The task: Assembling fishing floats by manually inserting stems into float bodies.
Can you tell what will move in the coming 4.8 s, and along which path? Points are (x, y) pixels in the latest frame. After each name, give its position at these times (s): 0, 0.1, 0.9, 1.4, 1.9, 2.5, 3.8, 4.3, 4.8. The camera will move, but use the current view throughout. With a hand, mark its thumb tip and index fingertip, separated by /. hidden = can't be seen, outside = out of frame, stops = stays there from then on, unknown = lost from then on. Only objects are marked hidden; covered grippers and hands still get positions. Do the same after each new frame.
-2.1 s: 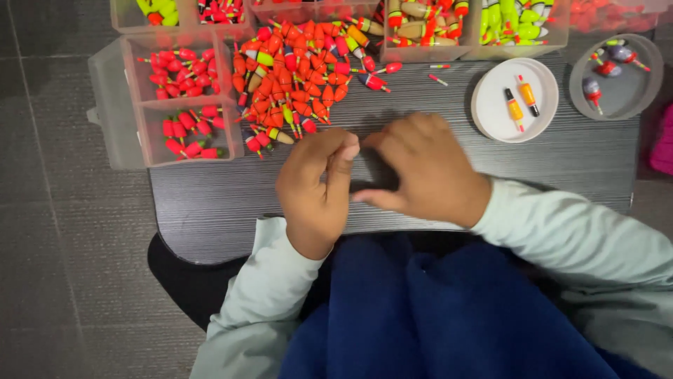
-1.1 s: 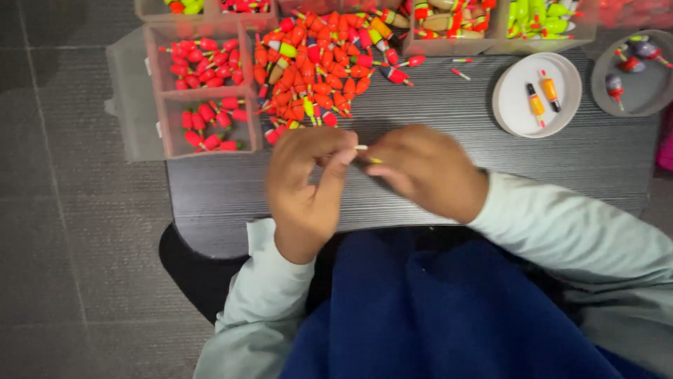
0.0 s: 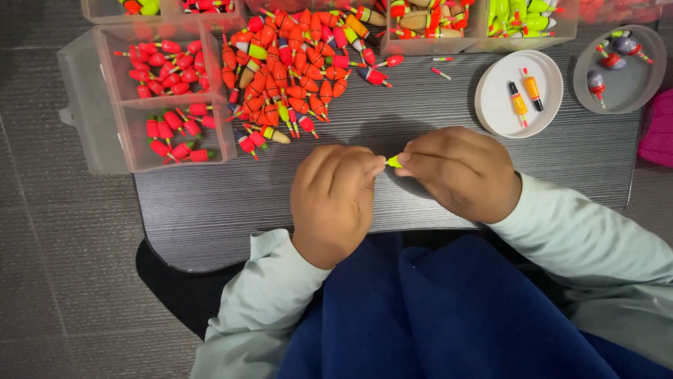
red float with blue end: (374, 77) (374, 77) (374, 77) (374, 77) (374, 77) (374, 77) (370, 156) (370, 163) (372, 158)
left hand: (372, 157)/(383, 157) (371, 158)/(382, 159) (383, 165)/(386, 159) (380, 169)/(386, 166) (381, 168)/(385, 163) (372, 158)/(371, 138) (363, 161)/(362, 147) (358, 160)/(359, 158) (365, 161)/(366, 157)
right hand: (401, 165)/(399, 161) (400, 167)/(397, 158) (406, 160)/(404, 147) (397, 178)/(397, 150) (402, 167)/(401, 147) (393, 101)/(403, 80) (384, 160)/(381, 147) stops

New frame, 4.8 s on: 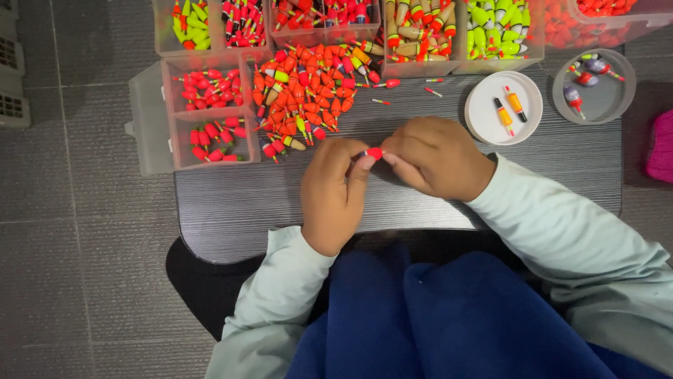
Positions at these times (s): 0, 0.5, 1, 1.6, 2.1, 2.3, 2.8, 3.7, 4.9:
red float with blue end: (373, 154) (368, 108) hidden hidden hidden hidden hidden hidden hidden
orange oval float: hidden hidden hidden (385, 152) (385, 156) (382, 155) (383, 157) (566, 19) hidden
orange oval float: hidden hidden hidden (342, 107) (342, 107) (342, 107) (342, 107) (342, 107) (347, 136)
left hand: (366, 153)/(368, 152) (349, 148)/(340, 127) (327, 158)/(320, 133) (371, 155)/(376, 161) (370, 155)/(374, 163) (368, 155)/(373, 162) (367, 155)/(373, 163) (372, 159)/(374, 159) (347, 148)/(335, 141)
right hand: (387, 157)/(380, 149) (381, 112)/(389, 107) (359, 119)/(358, 108) (381, 166)/(381, 148) (382, 160)/(381, 148) (380, 168)/(379, 142) (382, 160)/(381, 149) (554, 20)/(567, 36) (359, 139)/(364, 127)

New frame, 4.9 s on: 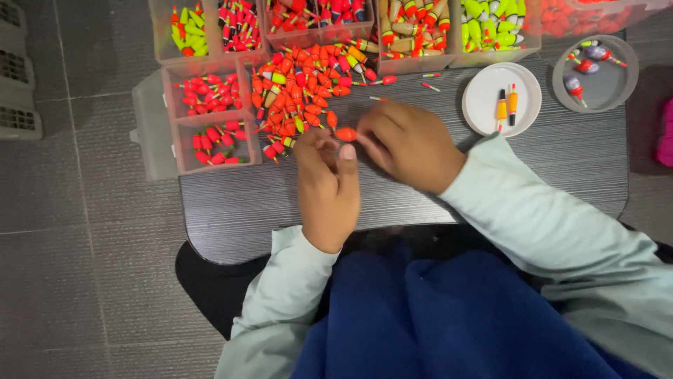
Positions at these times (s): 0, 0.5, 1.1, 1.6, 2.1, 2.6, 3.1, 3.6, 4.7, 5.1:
orange oval float: (346, 135) (367, 155) (369, 154) (375, 157) (438, 74) hidden hidden hidden hidden hidden
orange oval float: (332, 120) (332, 120) (332, 120) (332, 120) (332, 120) (332, 120) (368, 145) (375, 150) (387, 145) hidden
pink-red float with blue end: (319, 133) (319, 133) (319, 133) (319, 133) hidden hidden hidden hidden hidden (342, 152)
left hand: (346, 147)/(335, 140) (371, 156)/(364, 147) (361, 151)/(363, 149) (367, 152)/(366, 152) (355, 148)/(346, 128) (339, 150)/(335, 134) (355, 147)/(353, 148) (362, 153)/(364, 155) (368, 155)/(363, 148) (318, 155)/(333, 141)
right hand: (359, 138)/(363, 126) (380, 161)/(381, 153) (381, 156)/(382, 153) (383, 157)/(382, 153) (455, 83)/(461, 89) (438, 82)/(444, 80) (365, 152)/(361, 139) (372, 157)/(370, 142) (382, 156)/(379, 139) outside/(626, 10)

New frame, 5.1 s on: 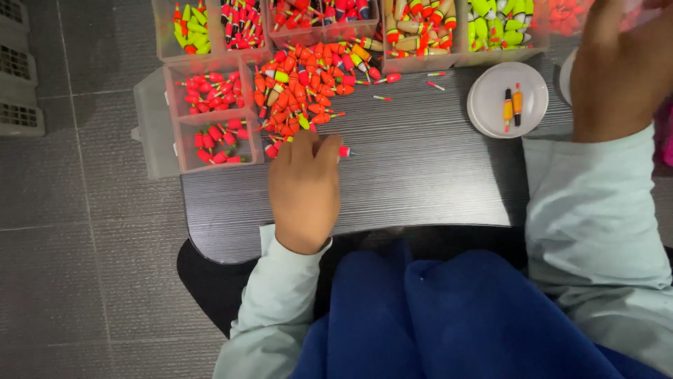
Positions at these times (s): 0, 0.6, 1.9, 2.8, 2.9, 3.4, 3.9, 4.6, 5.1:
pink-red float with blue end: (343, 152) (376, 154) (369, 104) hidden hidden hidden hidden hidden hidden
orange oval float: (322, 119) (322, 119) (322, 119) (341, 119) (350, 145) (380, 154) (383, 158) stops
left hand: (319, 154)/(334, 141) (365, 156)/(362, 150) (349, 150)/(349, 147) (338, 150)/(328, 138) (338, 152)/(338, 149) (367, 158)/(371, 159) (371, 157)/(375, 162) (369, 157)/(375, 165) (372, 158)/(376, 160)
right hand: outside/(635, 8) (378, 159)/(378, 151) (374, 110)/(380, 96) (347, 120)/(348, 114) (350, 149)/(345, 135) (382, 159)/(376, 139) (382, 163)/(380, 150) (384, 165)/(381, 149) (382, 171)/(382, 144)

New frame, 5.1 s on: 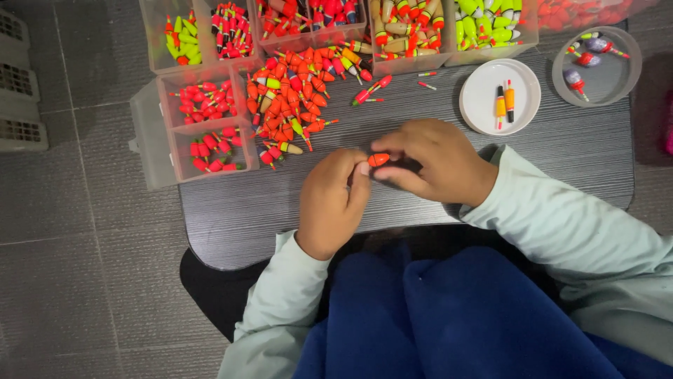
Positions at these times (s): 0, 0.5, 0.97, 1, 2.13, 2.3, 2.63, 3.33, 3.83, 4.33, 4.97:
orange oval float: (317, 126) (319, 125) (364, 158) (365, 158) (371, 161) (372, 158) (373, 156) hidden hidden hidden hidden
left hand: (366, 160)/(371, 162) (325, 151)/(315, 125) (369, 159)/(364, 150) (370, 159)/(365, 150) (374, 162)/(368, 152) (378, 163)/(370, 146) (377, 161)/(371, 146) (325, 122)/(319, 112) (395, 155)/(385, 155) (397, 156)/(385, 142) (392, 152)/(384, 140)
right hand: (377, 173)/(376, 147) outside (373, 158)/(373, 146) (374, 157)/(376, 146) (383, 162)/(389, 159) (383, 161)/(389, 158) (385, 159)/(388, 154) (567, 6)/outside (392, 153)/(398, 146) (397, 148)/(405, 155) (400, 145)/(398, 152)

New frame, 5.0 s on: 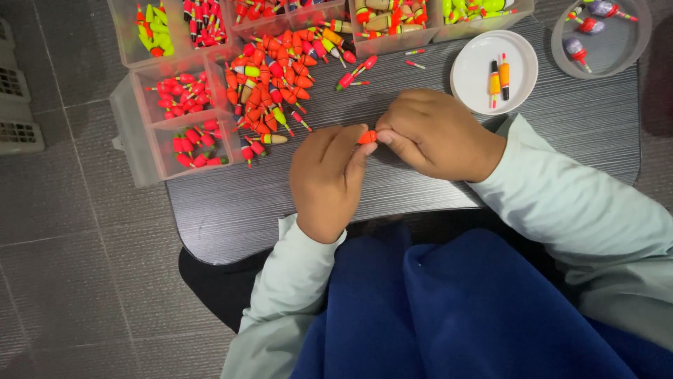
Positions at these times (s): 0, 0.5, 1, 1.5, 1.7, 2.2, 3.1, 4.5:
red float with green end: (345, 81) (345, 81) (345, 81) (352, 84) (355, 90) (373, 99) (379, 102) (347, 101)
slim pink-red float: (370, 62) (370, 62) (370, 62) (378, 64) (402, 67) stops
left hand: (373, 140)/(365, 127) (374, 146)/(361, 126) (373, 134)/(367, 120) (344, 94)/(334, 82) (358, 100)/(345, 69) (377, 102)/(371, 95) (386, 109)/(381, 86) (347, 105)/(348, 93)
right hand: (381, 131)/(382, 138) (381, 136)/(378, 139) (380, 130)/(380, 128) outside (432, 50)/(429, 39) (386, 97)/(391, 90) (393, 101)/(394, 102) (389, 107)/(389, 103)

